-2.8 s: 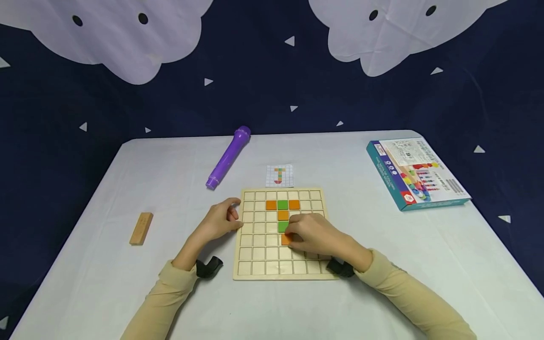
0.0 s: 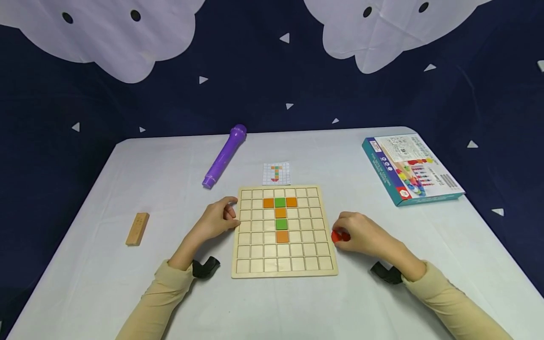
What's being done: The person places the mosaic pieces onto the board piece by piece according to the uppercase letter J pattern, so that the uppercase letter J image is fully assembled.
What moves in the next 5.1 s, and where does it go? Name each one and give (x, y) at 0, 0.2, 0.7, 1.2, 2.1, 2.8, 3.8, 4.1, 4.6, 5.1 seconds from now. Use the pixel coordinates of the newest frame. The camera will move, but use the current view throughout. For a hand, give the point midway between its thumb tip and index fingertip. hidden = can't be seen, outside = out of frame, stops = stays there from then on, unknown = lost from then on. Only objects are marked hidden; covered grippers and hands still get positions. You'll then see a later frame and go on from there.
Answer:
red quarter-circle tile: (337, 236) (337, 233) (337, 229) (330, 227) (297, 235) (276, 246) (269, 248) stops
right hand: (336, 239) (337, 236) (337, 232) (329, 230) (296, 238) (278, 250) (271, 251) (272, 251) (274, 242) (299, 229)

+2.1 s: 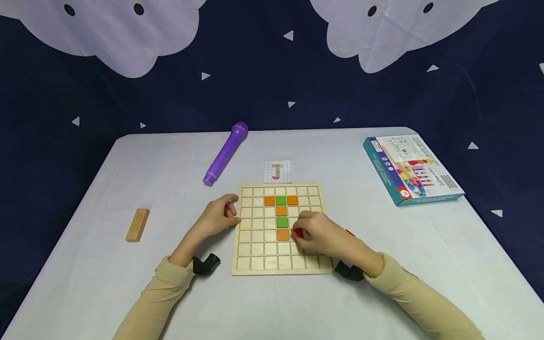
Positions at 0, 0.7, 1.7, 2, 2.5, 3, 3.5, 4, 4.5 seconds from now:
red quarter-circle tile: (298, 233) (276, 244) (270, 246) stops
right hand: (297, 236) (279, 248) (272, 249) (273, 249) (275, 240) (300, 228) (325, 227) (346, 235) (347, 236)

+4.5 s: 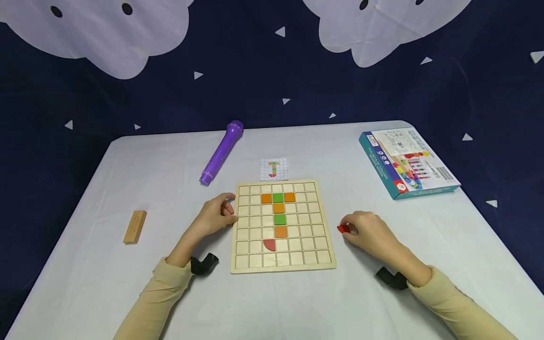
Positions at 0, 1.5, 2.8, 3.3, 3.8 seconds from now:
red quarter-circle tile: (343, 229) (330, 230) (284, 242) stops
right hand: (344, 232) (326, 233) (281, 246) stops

